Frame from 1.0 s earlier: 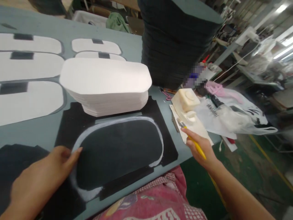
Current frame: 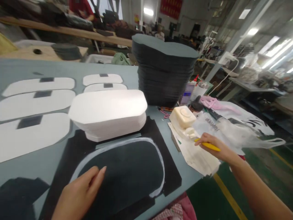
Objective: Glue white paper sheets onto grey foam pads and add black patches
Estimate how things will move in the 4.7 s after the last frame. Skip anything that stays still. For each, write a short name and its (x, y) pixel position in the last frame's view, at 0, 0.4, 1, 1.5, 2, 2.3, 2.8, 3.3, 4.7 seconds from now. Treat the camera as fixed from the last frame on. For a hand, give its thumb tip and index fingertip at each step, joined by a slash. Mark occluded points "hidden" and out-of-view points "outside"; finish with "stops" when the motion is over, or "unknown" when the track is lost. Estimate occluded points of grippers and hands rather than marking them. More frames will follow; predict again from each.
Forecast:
yellow-handled glue brush: (204, 144) (214, 140) (141, 94) (71, 102) (92, 78) (89, 72) (52, 87) (93, 75) (90, 111)
right hand: (199, 143)/(197, 143) (205, 139)/(204, 136) (129, 92)/(134, 98) (59, 114)/(68, 112) (88, 81)/(89, 81) (88, 79)/(87, 78) (51, 97)/(48, 94) (91, 84)/(91, 80) (84, 117)/(83, 119)

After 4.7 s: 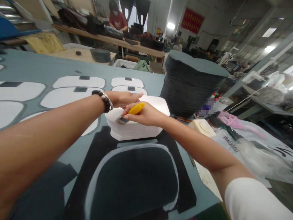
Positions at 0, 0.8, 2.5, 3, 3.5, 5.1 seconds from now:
yellow-handled glue brush: (130, 113) (178, 101) (149, 106) (155, 116) (196, 151) (180, 167)
white oval paper sheet: (138, 110) (138, 110) hidden (79, 63) (134, 152) (134, 183)
left hand: (145, 94)/(138, 109) (145, 123)/(144, 117) unknown
right hand: (126, 117)/(125, 119) (172, 99)/(175, 103) (144, 116)/(144, 111) (144, 118)/(148, 117) (180, 156)/(189, 149) (175, 175)/(174, 172)

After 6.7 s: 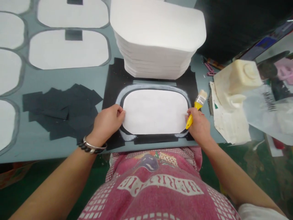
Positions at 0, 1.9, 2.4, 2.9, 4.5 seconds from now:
yellow-handled glue brush: (196, 109) (199, 113) (198, 113) (199, 112) (206, 110)
right hand: (189, 117)/(188, 113) (184, 121)/(189, 114) (182, 123)/(186, 117) (183, 121)/(188, 116) (194, 113)/(194, 110)

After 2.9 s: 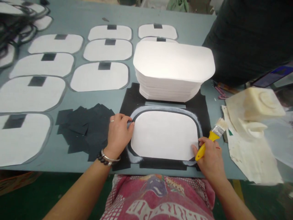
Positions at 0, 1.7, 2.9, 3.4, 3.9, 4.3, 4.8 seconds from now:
yellow-handled glue brush: (211, 139) (220, 138) (183, 109) (191, 114) (191, 135) (196, 135) (196, 136)
small black patch: hidden hidden hidden hidden (76, 121) (75, 122) (170, 117)
left hand: (132, 123)/(130, 121) (157, 132)/(158, 116) (167, 142)/(166, 125) (164, 144)/(161, 127) (82, 124)/(84, 122) (75, 119)/(78, 118) (161, 121)/(165, 120)
right hand: (193, 146)/(198, 142) (206, 140)/(206, 136) (174, 104)/(175, 112) (180, 109)/(183, 117) (179, 133)/(182, 130) (187, 134)/(185, 127) (188, 137)/(187, 137)

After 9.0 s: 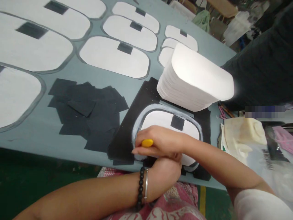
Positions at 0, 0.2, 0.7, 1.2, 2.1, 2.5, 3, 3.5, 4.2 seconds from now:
yellow-handled glue brush: (145, 144) (159, 102) (168, 101) (194, 107) (178, 105) (191, 112) (214, 124) (222, 140) (219, 180)
left hand: (176, 162)/(180, 159) (176, 156)/(178, 150) (175, 148)/(178, 143) (171, 148)/(177, 142) (175, 145)/(179, 134) (175, 145)/(179, 134) (176, 144)/(179, 133) (180, 150)/(182, 135) (182, 152)/(184, 136)
right hand: (134, 148)/(143, 148) (145, 105)/(152, 111) (163, 97)/(168, 105) (185, 106)/(188, 114) (175, 100)/(176, 109) (189, 106)/(190, 114) (208, 117)/(210, 127) (217, 129)/(213, 138) (215, 173)/(208, 178)

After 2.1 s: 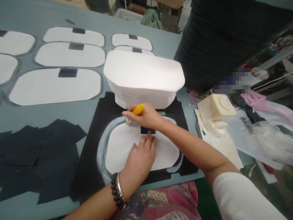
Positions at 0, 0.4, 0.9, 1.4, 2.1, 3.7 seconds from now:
yellow-handled glue brush: (134, 114) (150, 115) (181, 117) (192, 130) (197, 174) (98, 181)
left hand: (153, 152)/(154, 138) (153, 152)/(154, 138) (153, 151)/(154, 138) (158, 155)/(157, 138) (160, 157)/(158, 139) unknown
right hand: (127, 110)/(134, 118) (144, 110)/(151, 117) (173, 112)/(179, 121) (182, 121)/(185, 130) (190, 169)/(188, 176) (98, 191)/(102, 190)

